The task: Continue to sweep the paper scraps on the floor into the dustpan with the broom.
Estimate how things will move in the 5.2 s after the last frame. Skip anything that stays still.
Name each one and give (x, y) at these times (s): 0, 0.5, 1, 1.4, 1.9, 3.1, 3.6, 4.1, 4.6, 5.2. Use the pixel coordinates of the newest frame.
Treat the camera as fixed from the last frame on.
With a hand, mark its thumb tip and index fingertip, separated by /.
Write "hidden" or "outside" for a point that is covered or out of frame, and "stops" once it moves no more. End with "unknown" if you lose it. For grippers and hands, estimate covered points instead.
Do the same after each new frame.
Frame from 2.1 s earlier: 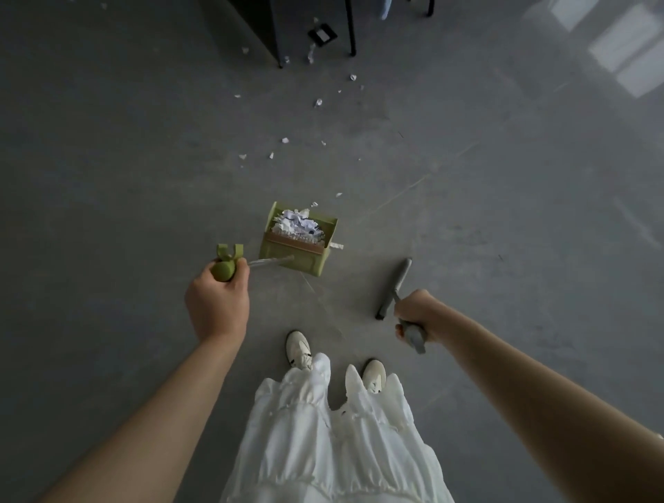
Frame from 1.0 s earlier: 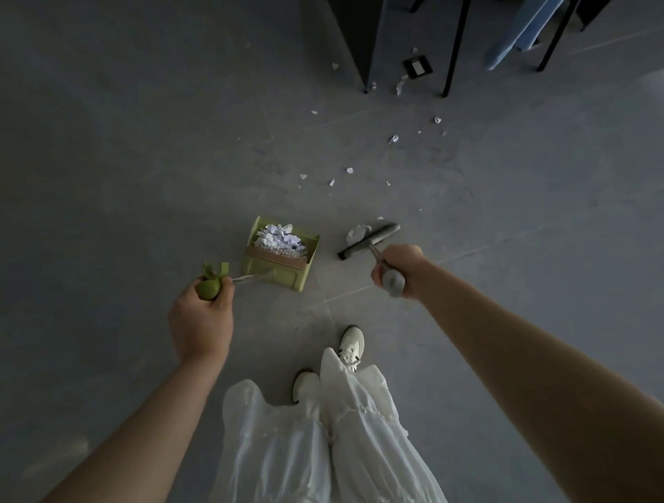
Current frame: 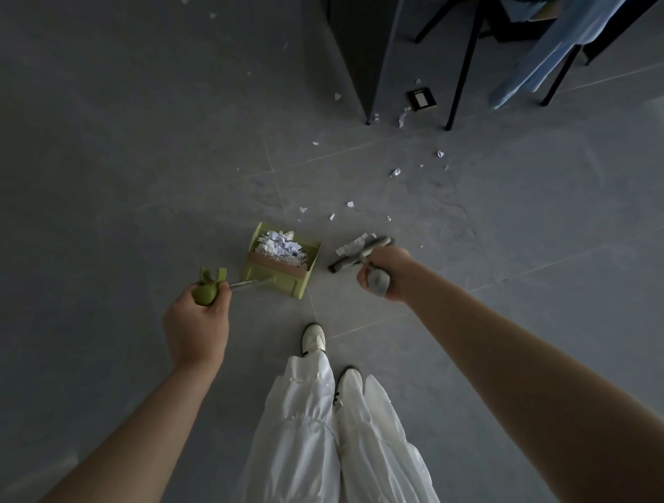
green long-handled dustpan: (279, 273) (276, 239) (307, 221) (300, 226) (279, 236) (331, 181) (396, 143) (407, 133) (407, 144) (396, 150)
grey broom: (364, 256) (390, 219) (444, 219) (408, 190) (358, 164) (407, 131) (465, 67) (500, 69) (463, 111) (468, 103)
long white paper scrap: (354, 245) (346, 204) (346, 204) (346, 204) (334, 205) (389, 179) (413, 157) stops
heap of white paper scraps: (281, 247) (279, 213) (303, 196) (292, 202) (273, 213) (321, 159) (385, 122) (406, 114) (410, 128) (399, 134)
left hand: (221, 281)/(216, 305) (222, 244)/(217, 264) (248, 233)/(246, 258) (247, 249)/(250, 270) (225, 260)/(227, 280) (283, 205)/(291, 226) (354, 160)/(355, 180) (369, 149)/(364, 167) (374, 155)/(361, 170) (366, 163)/(360, 170)
right hand: (369, 266)/(368, 256) (412, 239)/(407, 230) (446, 232)/(446, 224) (417, 197)/(416, 189) (388, 176)/(388, 170) (450, 125)/(453, 123) (509, 67)/(509, 61) (520, 84)/(529, 87) (486, 124)/(492, 129) (507, 119)/(512, 125)

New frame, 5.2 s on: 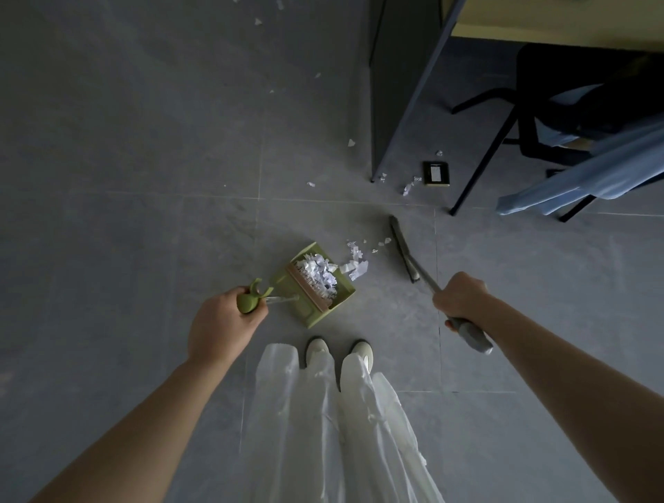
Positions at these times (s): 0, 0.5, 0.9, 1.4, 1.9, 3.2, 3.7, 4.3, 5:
green long-handled dustpan: (306, 292) (312, 292) (314, 292) (324, 291) (346, 239) (388, 130) (388, 138) (363, 163) (251, 200)
grey broom: (412, 260) (364, 289) (367, 291) (367, 294) (435, 206) (474, 110) (461, 138) (454, 141) (326, 198)
heap of white paper scraps: (317, 274) (327, 272) (324, 275) (328, 272) (350, 220) (387, 114) (388, 120) (362, 146) (252, 180)
left hand: (263, 300)/(253, 305) (280, 290)/(269, 297) (280, 291)/(270, 298) (287, 292)/(279, 308) (308, 245)/(303, 262) (351, 146)/(352, 163) (350, 146)/(347, 165) (320, 173)/(321, 192) (207, 209)/(205, 229)
right hand: (444, 298)/(447, 307) (406, 334)/(410, 336) (416, 336)/(423, 338) (421, 334)/(431, 335) (481, 252)/(492, 256) (493, 137)/(497, 140) (504, 153)/(512, 158) (491, 162)/(496, 165) (354, 216)/(353, 217)

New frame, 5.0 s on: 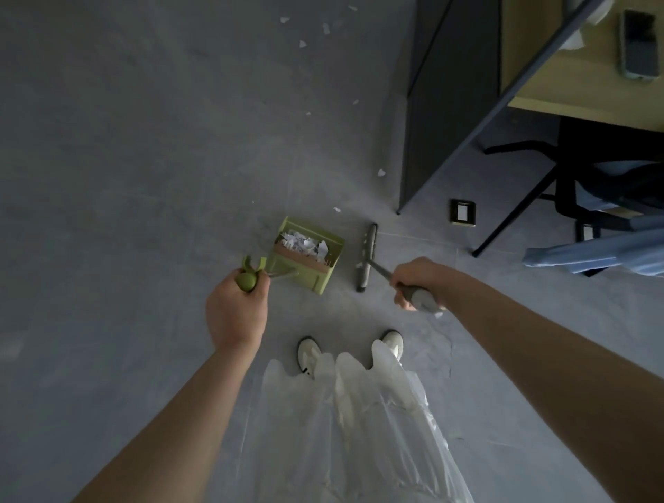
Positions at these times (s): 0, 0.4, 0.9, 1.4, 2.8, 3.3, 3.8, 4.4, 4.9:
green long-handled dustpan: (301, 264) (247, 256) (218, 240) (206, 187) (148, 110) (214, 55) (233, 16) outside outside
grey broom: (371, 263) (323, 210) (331, 232) (289, 148) (241, 122) (293, 20) (343, 6) (330, 29) outside
heap of white paper scraps: (304, 245) (248, 238) (217, 219) (201, 169) (140, 94) (208, 40) outside outside outside
left hand: (259, 270)/(254, 291) (207, 269)/(204, 288) (167, 250)/(168, 271) (157, 208)/(161, 228) (93, 122)/(104, 148) (173, 68)/(181, 86) (191, 23)/(196, 44) (170, 0)/(168, 16) outside/(154, 0)
right hand: (397, 286)/(397, 288) (356, 240)/(360, 234) (342, 239)/(341, 232) (313, 162)/(310, 153) (304, 113)/(312, 122) (341, 36)/(345, 31) (369, 25)/(372, 32) (343, 41)/(340, 34) outside

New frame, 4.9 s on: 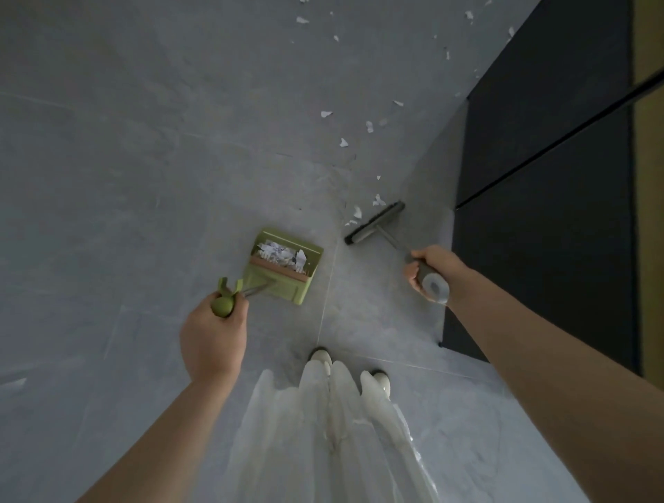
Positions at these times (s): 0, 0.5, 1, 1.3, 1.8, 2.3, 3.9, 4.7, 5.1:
green long-handled dustpan: (281, 275) (292, 242) (305, 177) (314, 152) (313, 119) (283, 99) (320, 8) (298, 55) (290, 73)
grey broom: (381, 229) (389, 253) (393, 163) (397, 113) (414, 130) (366, 84) outside (356, 56) (378, 50)
heap of white paper scraps: (281, 256) (293, 226) (303, 161) (312, 137) (314, 104) (284, 85) outside (302, 44) (295, 62)
left hand: (235, 294)/(230, 319) (238, 260)/(234, 283) (259, 199)/(258, 219) (268, 171)/(269, 188) (260, 132)/(261, 151) (232, 114)/(231, 134) (278, 20)/(278, 30) (253, 64)/(248, 78) (246, 77)/(241, 89)
right hand: (413, 262)/(422, 258) (405, 231)/(406, 219) (408, 134)/(406, 127) (421, 124)/(427, 111) (423, 129)/(429, 114) (384, 95)/(391, 82) (413, 10)/(415, 11) (420, 81)/(421, 92) (427, 66)/(429, 78)

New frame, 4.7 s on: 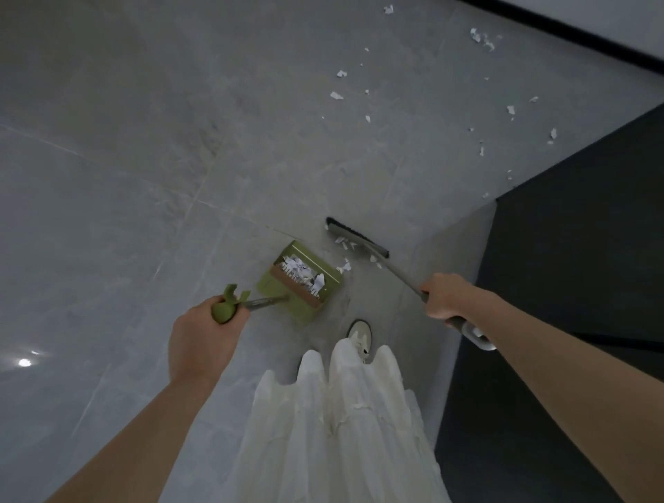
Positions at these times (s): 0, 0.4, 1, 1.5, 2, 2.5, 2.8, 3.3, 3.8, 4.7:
green long-handled dustpan: (297, 287) (283, 311) (284, 316) (284, 309) (276, 301) (281, 303) (277, 315) (276, 323) (279, 322) (317, 222)
grey broom: (369, 249) (392, 271) (364, 288) (362, 255) (350, 261) (321, 298) (330, 295) (351, 290) (318, 320) (394, 235)
heap of white paper scraps: (303, 274) (291, 297) (294, 304) (291, 295) (283, 287) (287, 288) (284, 301) (281, 309) (282, 307) (319, 205)
left hand: (243, 301)/(232, 323) (230, 320)/(223, 334) (239, 322)/(227, 342) (234, 315)/(227, 330) (223, 311)/(216, 329) (229, 309)/(224, 327) (226, 326)/(221, 349) (225, 339)/(217, 363) (234, 335)/(229, 359) (275, 210)/(270, 236)
right hand: (435, 306)/(435, 308) (444, 312)/(444, 322) (396, 329)/(395, 331) (399, 295)/(400, 304) (392, 307)/(392, 317) (386, 342)/(384, 349) (400, 337)/(397, 341) (399, 332)/(399, 338) (383, 370)/(382, 374) (475, 288)/(472, 295)

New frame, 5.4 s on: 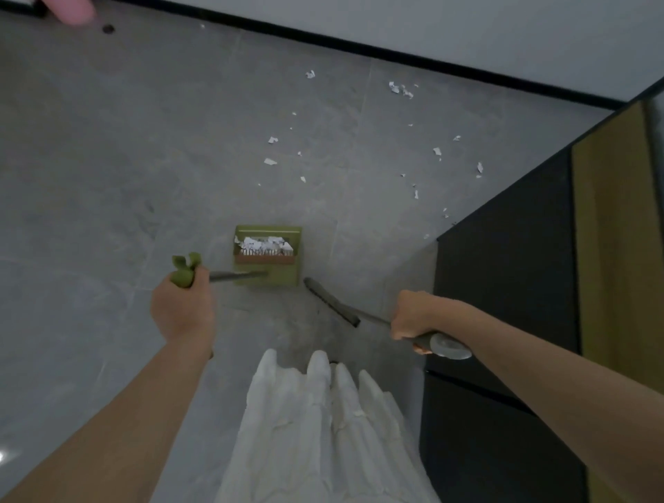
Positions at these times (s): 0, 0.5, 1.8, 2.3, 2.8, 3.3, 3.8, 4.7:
green long-handled dustpan: (267, 259) (278, 222) (341, 65) (389, 45) (416, 14) outside outside outside
grey broom: (343, 307) (319, 301) (425, 88) (502, 76) (487, 80) (471, 40) (467, 59) (486, 15)
heap of white paper scraps: (266, 246) (278, 209) (344, 55) (392, 36) (420, 8) outside outside outside
left hand: (198, 263)/(198, 284) (224, 223)/(224, 242) (305, 67)/(302, 80) (353, 40)/(348, 54) (380, 11)/(375, 15) outside outside outside
right hand: (400, 332)/(407, 334) (371, 321)/(376, 327) (448, 114)/(451, 115) (494, 99)/(503, 106) (494, 90)/(489, 92) (487, 58)/(487, 61) (472, 70)/(483, 52) (495, 38)/(498, 29)

